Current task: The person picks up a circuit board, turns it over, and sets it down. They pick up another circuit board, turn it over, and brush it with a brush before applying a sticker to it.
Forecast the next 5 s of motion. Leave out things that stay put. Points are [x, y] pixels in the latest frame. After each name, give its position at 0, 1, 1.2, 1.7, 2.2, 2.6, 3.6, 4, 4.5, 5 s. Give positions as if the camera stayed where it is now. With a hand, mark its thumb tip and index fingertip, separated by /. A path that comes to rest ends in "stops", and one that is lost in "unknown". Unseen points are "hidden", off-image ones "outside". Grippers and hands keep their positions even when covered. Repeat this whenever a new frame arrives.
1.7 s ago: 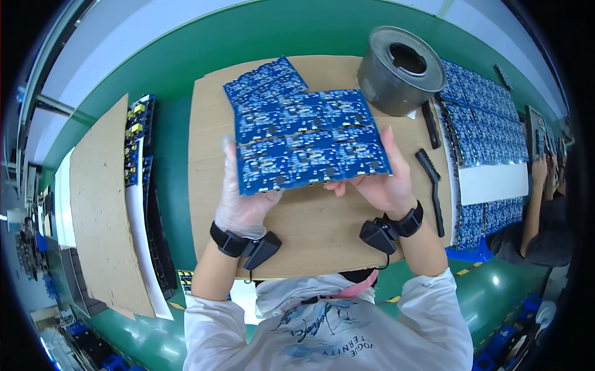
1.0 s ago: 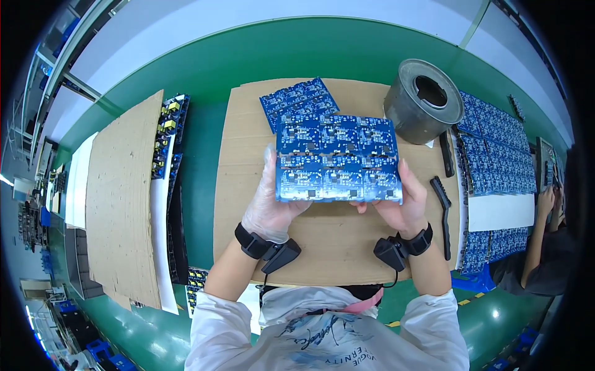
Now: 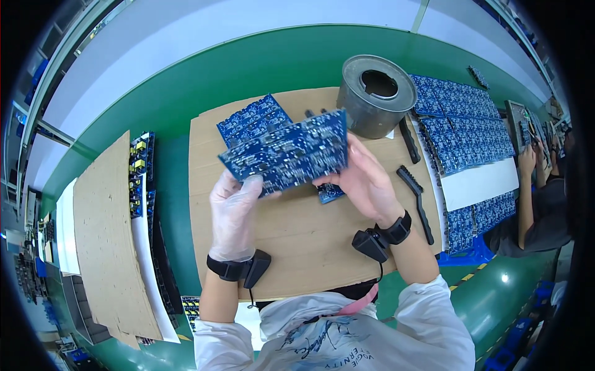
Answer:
blue circuit board panel with yellow transformers: [288, 153] [306, 164] [303, 164] [305, 158] [317, 169] [317, 171] [291, 222] [309, 159] [302, 159] [302, 159]
left hand: [254, 177]/[259, 159] [267, 185]/[241, 135] [246, 183]/[248, 138] [248, 183]/[250, 137] [258, 208]/[285, 158] [247, 211]/[279, 154] [259, 169]/[313, 175] [241, 169]/[265, 155] [233, 171]/[255, 152] [234, 165]/[265, 151]
right hand: [354, 145]/[328, 130] [360, 167]/[331, 137] [355, 166]/[331, 136] [365, 159]/[332, 128] [370, 196]/[346, 111] [369, 215]/[344, 109] [317, 183]/[303, 167] [361, 135]/[332, 128] [360, 141]/[329, 134] [366, 138]/[330, 133]

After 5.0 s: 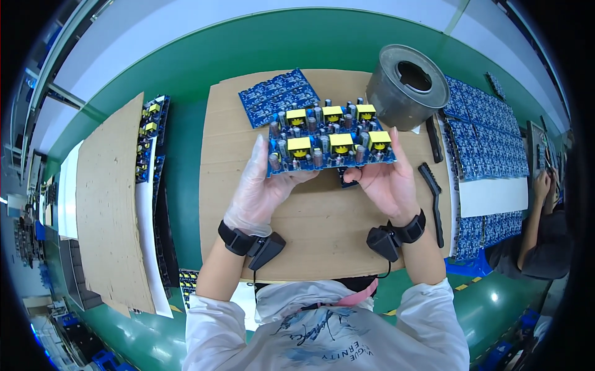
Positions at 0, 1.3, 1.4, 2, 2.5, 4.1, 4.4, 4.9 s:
blue circuit board panel with yellow transformers: [329, 139] [324, 131] [316, 146] outside [217, 321] hidden hidden hidden
blue circuit board panel with yellow transformers: [278, 96] [278, 96] [278, 96] [278, 96] [278, 96] [278, 96] [275, 98] [258, 92]
left hand: [255, 136]/[290, 126] [236, 128]/[239, 108] [273, 173]/[222, 113] outside/[98, 351] [215, 315]/[223, 323] [212, 308]/[211, 294] [233, 287]/[250, 270] [234, 162]/[255, 156]
right hand: [396, 128]/[360, 118] [384, 131]/[351, 119] [372, 139]/[342, 126] [393, 145]/[334, 137] [385, 124]/[342, 118] [338, 148]/[352, 122] [293, 103]/[307, 90] [274, 75]/[282, 70]

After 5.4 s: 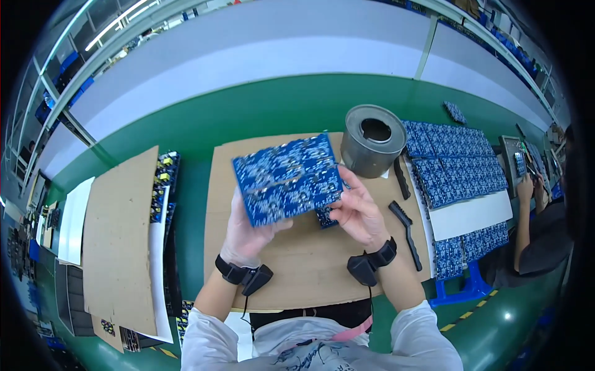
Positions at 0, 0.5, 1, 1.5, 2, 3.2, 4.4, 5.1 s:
blue circuit board panel with yellow transformers: [288, 179] [300, 228] [281, 189] [300, 203] [305, 204] [305, 200] [298, 206] [285, 227]
left hand: [236, 192]/[268, 177] [245, 197]/[284, 199] [231, 201]/[258, 185] [231, 209]/[257, 199] [240, 214]/[260, 202] [266, 215]/[278, 193] [273, 210]/[272, 199] [226, 234]/[258, 231]
right hand: [347, 193]/[337, 168] [355, 200]/[330, 187] [345, 198]/[318, 184] [350, 192]/[337, 174] [356, 192]/[338, 174] [350, 196]/[348, 164] [338, 208]/[338, 175] [317, 242]/[312, 218]

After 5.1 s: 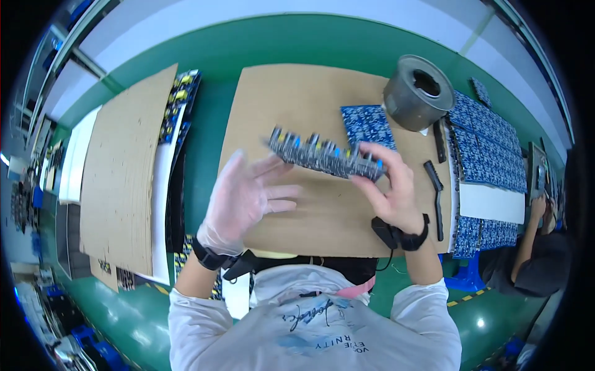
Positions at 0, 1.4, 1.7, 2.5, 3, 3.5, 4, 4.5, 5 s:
blue circuit board panel with yellow transformers: [324, 156] [252, 197] [252, 197] [252, 197] [252, 197] [252, 197] [264, 197] [273, 266] [271, 236]
yellow sticker sheet: [272, 253] [233, 248] [226, 243] [224, 242] [245, 250] stops
left hand: [250, 155]/[288, 157] [236, 257]/[238, 247] [239, 257]/[239, 248] [236, 257]/[232, 248] [223, 257]/[226, 248] [222, 258]/[226, 250] [199, 268]/[200, 257] [237, 275]/[221, 215] [245, 272]/[212, 194]
right hand: [356, 181]/[360, 151] [254, 255]/[244, 249] [236, 255]/[228, 250] [231, 252]/[225, 248] [274, 186]/[271, 185] [283, 191]/[274, 185] [309, 210]/[286, 155] [325, 292]/[292, 193] [321, 272]/[335, 161]

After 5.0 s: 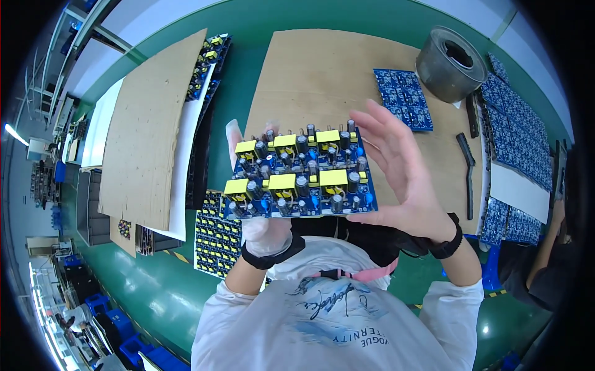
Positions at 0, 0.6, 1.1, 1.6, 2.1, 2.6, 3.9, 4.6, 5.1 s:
blue circuit board panel with yellow transformers: [299, 174] [300, 180] [305, 170] [315, 175] [309, 138] [161, 140] hidden hidden hidden
blue circuit board panel with yellow transformers: [403, 98] [403, 98] [403, 98] [403, 98] [403, 98] [403, 98] [403, 98] [395, 100] [379, 98]
large worn cardboard sheet: [149, 134] [149, 134] [149, 134] [149, 134] [138, 132] [90, 144] [140, 126] [151, 118] [151, 118]
left hand: [266, 216]/[238, 139] [257, 190]/[250, 161] [303, 235]/[210, 126] [299, 220]/[190, 157] [166, 188]/[139, 164] [107, 210]/[94, 190] [179, 187]/[172, 168] [363, 164]/[365, 133] [317, 52]/[348, 53]
right hand: [350, 225]/[369, 105] [375, 212]/[353, 128] [368, 185]/[367, 123] [362, 199]/[360, 138] [353, 136]/[343, 122] [180, 130]/[185, 126] [424, 129]/[419, 121] [426, 113]/[422, 112] [438, 69]/[416, 60]

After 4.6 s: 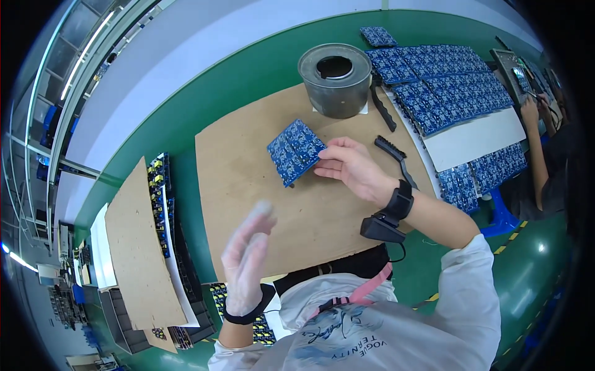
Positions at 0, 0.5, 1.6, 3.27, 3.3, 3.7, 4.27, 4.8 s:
blue circuit board panel with yellow transformers: [297, 152] [270, 169] [268, 162] [278, 158] [276, 159] [280, 158] stops
black angled brush: [401, 160] [401, 160] [401, 160] [360, 62] [361, 65] [364, 80] [304, 169] [291, 166]
left hand: [267, 238]/[263, 212] [205, 168]/[227, 152] [218, 167]/[239, 151] [242, 160]/[261, 148] [241, 160]/[260, 149] [243, 161]/[264, 150] [247, 162]/[268, 150] [251, 164]/[270, 152]
right hand: [323, 149]/[323, 148] [296, 115]/[281, 117] [309, 134]/[291, 127] [370, 69]/[358, 59] [374, 72]/[363, 61] [374, 96]/[368, 76] [327, 182]/[305, 159] [312, 172]/[289, 154]

